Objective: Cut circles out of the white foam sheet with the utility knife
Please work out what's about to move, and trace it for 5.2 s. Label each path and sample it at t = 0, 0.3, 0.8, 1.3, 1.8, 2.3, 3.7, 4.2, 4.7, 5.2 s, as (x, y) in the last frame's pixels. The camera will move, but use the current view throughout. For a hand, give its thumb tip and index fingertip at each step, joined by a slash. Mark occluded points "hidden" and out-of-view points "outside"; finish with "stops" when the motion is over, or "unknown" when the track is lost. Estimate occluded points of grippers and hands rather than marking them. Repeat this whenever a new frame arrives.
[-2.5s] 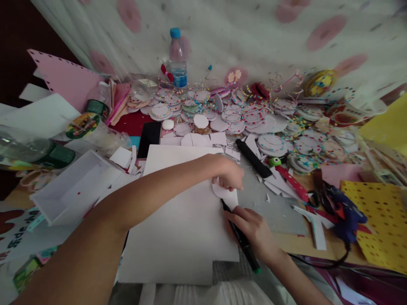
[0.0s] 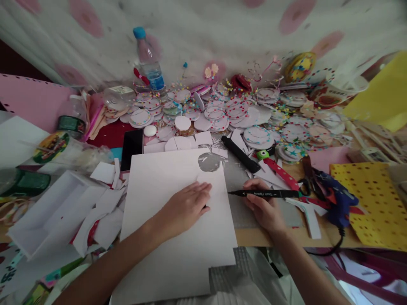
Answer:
black marker with green end: (266, 194) (262, 194) (256, 196) (248, 199) (246, 200) (257, 199) (242, 179) (246, 180) (257, 181) (228, 218)
white foam circle template: (206, 180) (204, 180) (199, 180) (184, 189) (184, 189) (184, 189) (184, 189) (184, 189) (183, 189) (172, 201)
left hand: (211, 207)/(214, 199) (187, 202)/(190, 197) (188, 196)/(194, 190) (176, 198)/(181, 189) (175, 199)/(181, 190) (175, 198)/(180, 190) (174, 198)/(179, 190) (174, 198)/(180, 190) (172, 198)/(177, 189) (189, 223)/(189, 197)
right hand: (246, 193)/(244, 189) (242, 195)/(242, 192) (234, 194)/(237, 196) (225, 198)/(228, 199) (225, 198)/(227, 200) (234, 188)/(238, 191) (223, 175)/(226, 178) (226, 175)/(230, 180) (235, 175)/(238, 177) (218, 207)/(203, 213)

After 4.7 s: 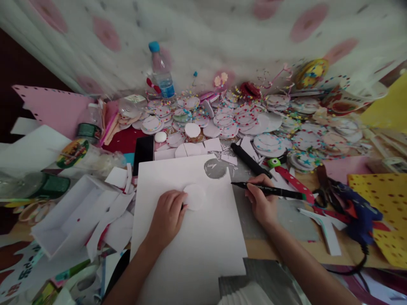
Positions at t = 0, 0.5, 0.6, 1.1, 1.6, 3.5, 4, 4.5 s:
black marker with green end: (270, 191) (244, 217) (242, 221) (276, 256) (309, 301) (323, 175) stops
white foam circle template: (194, 197) (186, 210) (186, 210) (186, 210) (186, 210) hidden hidden hidden
left hand: (183, 205)/(188, 196) (202, 232)/(201, 206) (206, 244)/(209, 212) (233, 300)/(214, 282) outside (91, 227)/(88, 210) (128, 218)/(133, 201) (205, 148)/(210, 154)
right hand: (246, 183)/(249, 186) (232, 218)/(217, 223) (228, 223)/(215, 231) (262, 275)/(244, 297) outside unknown

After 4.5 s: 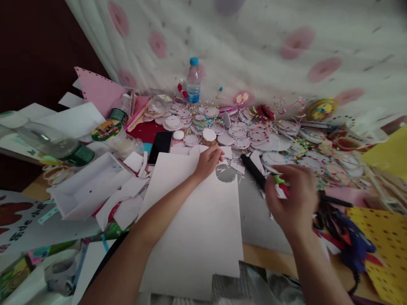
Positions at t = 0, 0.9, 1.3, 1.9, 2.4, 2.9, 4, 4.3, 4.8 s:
black utility knife: (254, 172) (248, 184) (247, 200) (270, 185) (269, 160) (255, 169) (268, 174) (269, 176) (268, 179)
left hand: (223, 148)/(225, 155) (210, 141)/(214, 150) (211, 142)/(215, 150) (213, 141)/(216, 148) (209, 140)/(213, 147) (206, 139)/(210, 144) (201, 138)/(203, 140) stops

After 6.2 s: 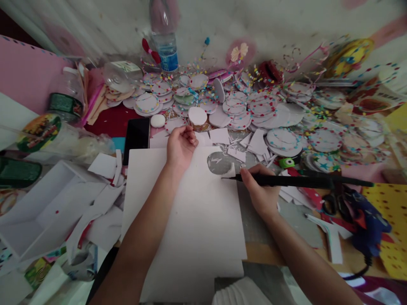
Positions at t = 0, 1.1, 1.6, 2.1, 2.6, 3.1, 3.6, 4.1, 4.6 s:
right hand: (241, 169)/(246, 181) (238, 169)/(242, 179) (245, 165)/(251, 176) (247, 164)/(253, 176) (245, 165)/(250, 178) (244, 169)/(249, 182) (240, 171)/(245, 182) (245, 167)/(251, 180) (246, 169)/(251, 183)

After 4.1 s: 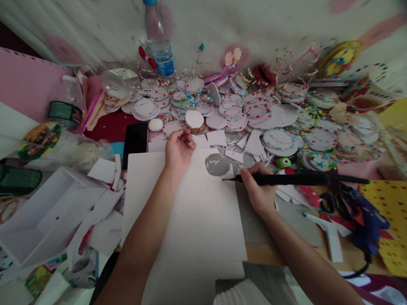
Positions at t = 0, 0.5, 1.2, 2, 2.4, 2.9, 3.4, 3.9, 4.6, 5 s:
black utility knife: (281, 180) (280, 184) (287, 180) (285, 183) (281, 183) (278, 185) (284, 195) (280, 201) (286, 198) (286, 198)
left hand: (183, 130)/(186, 133) (183, 130)/(186, 132) (184, 127)/(186, 132) (184, 130)/(187, 132) (184, 129)/(186, 132) (185, 128)/(186, 133) (185, 131)/(186, 133) (187, 131)/(187, 134) (197, 135)/(199, 140) (207, 142)/(210, 147)
right hand: (242, 168)/(248, 181) (242, 170)/(248, 184) (251, 168)/(257, 181) (247, 168)/(252, 183) (244, 169)/(250, 183) (241, 171)/(247, 185) (241, 181)/(238, 181) (241, 184)/(235, 187) (244, 184)/(239, 186) (245, 185)/(240, 187)

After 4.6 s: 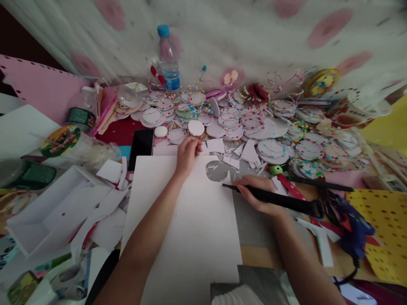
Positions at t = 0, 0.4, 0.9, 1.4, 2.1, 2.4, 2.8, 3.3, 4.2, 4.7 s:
black utility knife: (276, 199) (277, 200) (276, 202) (276, 208) (273, 220) (274, 219) (279, 223) (280, 189) (248, 177) (250, 176)
left hand: (199, 142)/(201, 146) (207, 148)/(210, 152) (206, 147)/(209, 152) (206, 148)/(209, 152) (206, 147)/(209, 153) (207, 148)/(210, 153) (210, 150)/(212, 155) (208, 148)/(211, 152) (207, 145)/(210, 150) (207, 145)/(209, 149)
right hand: (240, 186)/(235, 188) (241, 187)/(236, 189) (241, 189)/(237, 189) (242, 191)/(238, 192) (243, 196)/(239, 195) (243, 195)/(239, 197) (248, 197)/(243, 198) (256, 178)/(246, 184) (236, 176)/(227, 174) (233, 181)/(230, 174)

